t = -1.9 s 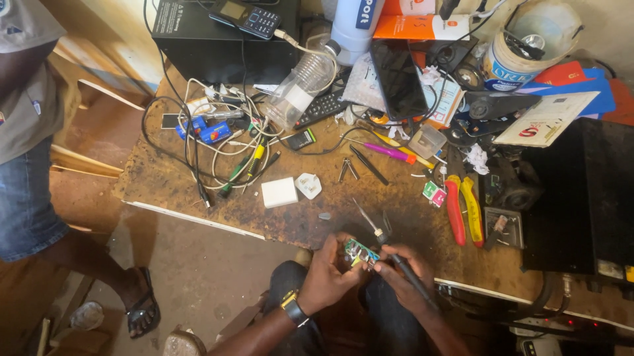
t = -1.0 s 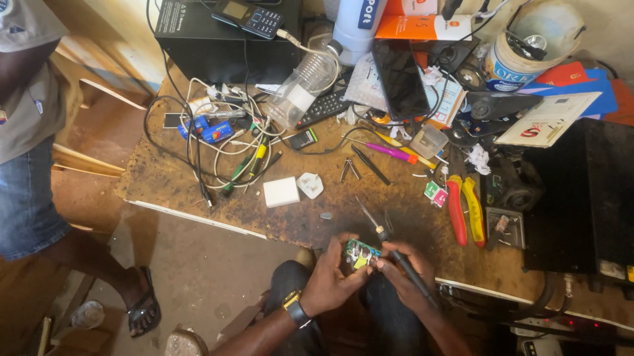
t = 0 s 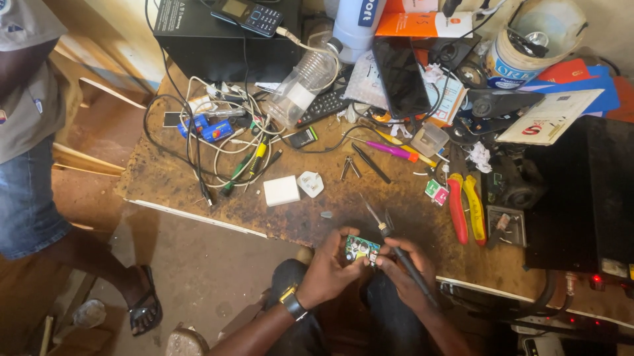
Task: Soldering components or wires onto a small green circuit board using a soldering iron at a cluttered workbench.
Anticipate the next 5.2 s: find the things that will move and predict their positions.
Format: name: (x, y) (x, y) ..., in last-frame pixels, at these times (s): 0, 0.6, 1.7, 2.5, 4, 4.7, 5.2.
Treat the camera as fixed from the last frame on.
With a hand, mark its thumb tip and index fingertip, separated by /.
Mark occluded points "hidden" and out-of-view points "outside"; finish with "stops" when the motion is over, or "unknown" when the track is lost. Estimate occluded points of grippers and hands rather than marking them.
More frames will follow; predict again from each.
small green circuit board: (363, 250) (363, 251) (367, 256) stops
left hand: (365, 259)/(359, 234) (365, 260)/(361, 236) (357, 253)/(377, 252) (368, 275)/(367, 253) (368, 269)/(362, 257) (371, 273)/(364, 255) (372, 274)/(360, 256)
right hand: (379, 261)/(385, 242) (380, 260)/(388, 242) (367, 278)/(376, 248) (388, 262)/(392, 245) (376, 269)/(386, 250) (379, 267)/(386, 248) (381, 265)/(386, 248)

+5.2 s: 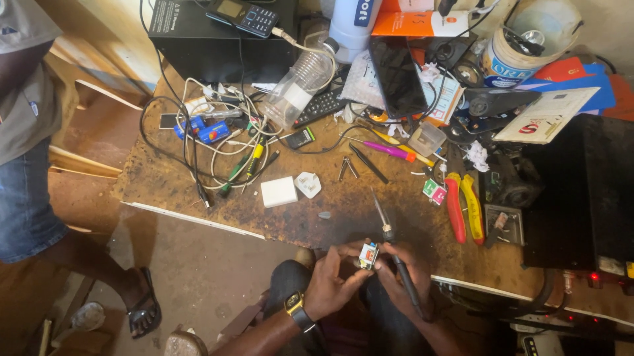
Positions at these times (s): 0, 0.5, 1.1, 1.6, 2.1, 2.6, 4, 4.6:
left hand: (370, 272)/(358, 255) (370, 271)/(356, 253) (368, 269)/(361, 254) (366, 267)/(360, 252) (357, 258)/(358, 246) (363, 262)/(361, 253) stops

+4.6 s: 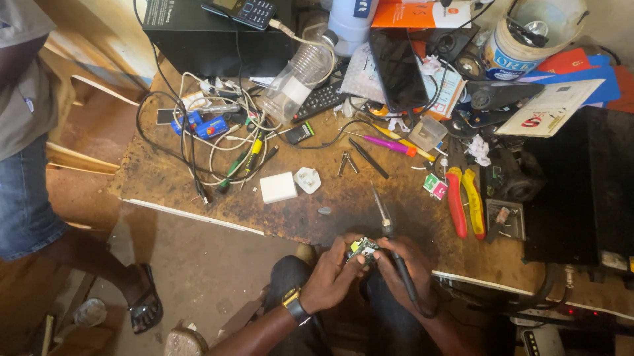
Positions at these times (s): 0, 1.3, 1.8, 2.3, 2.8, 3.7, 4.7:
small green circuit board: (364, 249) (364, 262) (365, 264) (364, 262) (363, 261) (365, 253) (358, 248)
black-handled soldering iron: (393, 247) (388, 253) (388, 254) (385, 254) (382, 254) (395, 249) (404, 245)
left hand: (362, 257)/(365, 242) (359, 266)/(364, 256) (358, 268)/(366, 260) (358, 265)/(364, 261) (357, 262)/(363, 260) (362, 265)/(361, 251) (357, 260)/(358, 244)
right hand: (377, 256)/(383, 242) (370, 275)/(380, 253) (371, 278)/(378, 256) (376, 275)/(377, 252) (371, 273)/(373, 251) (372, 270)/(388, 246) (386, 261)/(398, 237)

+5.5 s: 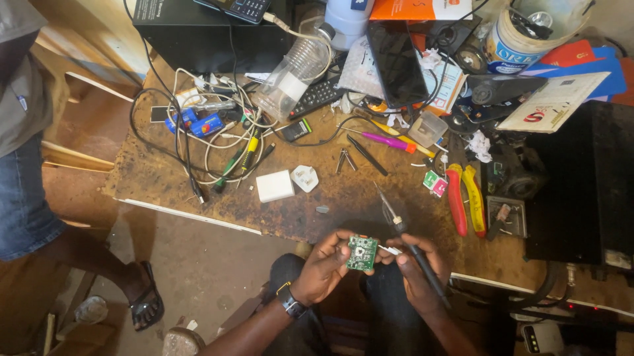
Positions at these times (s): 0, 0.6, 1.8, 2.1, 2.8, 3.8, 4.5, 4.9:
small green circuit board: (362, 253) (362, 255) (348, 233) (350, 237) (352, 241) (361, 242) (350, 241) (340, 241)
black-handled soldering iron: (409, 243) (407, 246) (428, 220) (433, 224) (390, 251) (388, 248) (374, 253) (390, 272)
small white square piece: (390, 250) (388, 254) (406, 211) stops
left hand: (346, 249)/(358, 241) (348, 252)/(359, 239) (340, 241)/(345, 223) (338, 240)/(349, 225) (359, 258)/(350, 237) (352, 250)/(356, 236) (340, 236)/(345, 237) (327, 230)/(333, 234)
right hand: (400, 258)/(403, 239) (397, 263)/(401, 242) (405, 223)/(417, 208) (415, 233)/(418, 219) (378, 271)/(382, 256) (371, 261)/(377, 246) (364, 276)/(371, 254) (395, 291)/(398, 262)

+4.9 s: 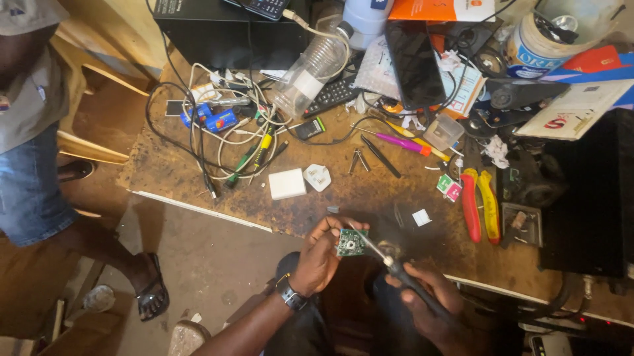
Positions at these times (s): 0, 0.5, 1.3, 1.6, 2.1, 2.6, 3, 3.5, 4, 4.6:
small green circuit board: (352, 242) (341, 251) (337, 255) (336, 255) (337, 256) (341, 260) (335, 271) (327, 292) (332, 289) (388, 286)
black-handled soldering iron: (401, 275) (398, 279) (395, 280) (394, 280) (396, 284) (407, 288) (399, 297) (400, 299) (405, 251) (553, 253)
left hand: (340, 230)/(345, 235) (335, 230)/(342, 235) (333, 231)/(339, 239) (332, 232)/(339, 240) (333, 232)/(341, 239) (339, 237)/(344, 242) (331, 247)/(336, 253) (322, 267)/(330, 268) (326, 265)/(330, 267) (377, 259)/(385, 263)
right hand: (406, 294)/(410, 265) (404, 294)/(403, 275) (398, 293)/(396, 274) (397, 294)/(396, 280) (400, 297)/(397, 283) (408, 302)/(403, 287) (405, 309)/(403, 290) (410, 311)/(407, 295) (428, 211)/(425, 210) (545, 258)/(559, 250)

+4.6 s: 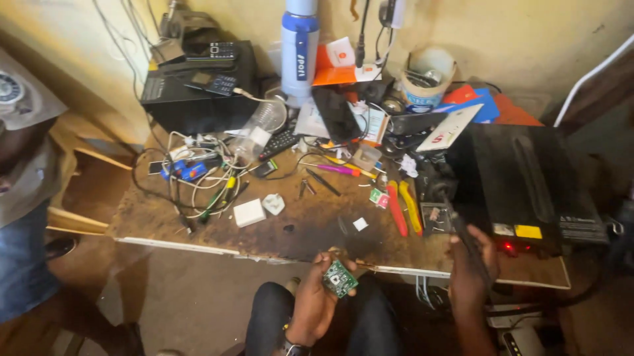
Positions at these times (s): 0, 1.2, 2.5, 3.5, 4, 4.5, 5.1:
small green circuit board: (339, 279) (277, 300) (87, 321) (108, 307) (140, 283) (265, 251) (296, 239)
black-handled soldering iron: (464, 234) (467, 209) stops
left hand: (327, 258)/(335, 261) (265, 283)/(274, 286) (64, 329)/(81, 310) (86, 322)/(98, 293) (107, 300)/(128, 269) (242, 248)/(258, 236) (280, 235)/(297, 225)
right hand: (458, 239)/(468, 232) (480, 231)/(459, 224) outside outside (147, 255)/(147, 258) (284, 245)/(281, 244) (362, 230)/(365, 225)

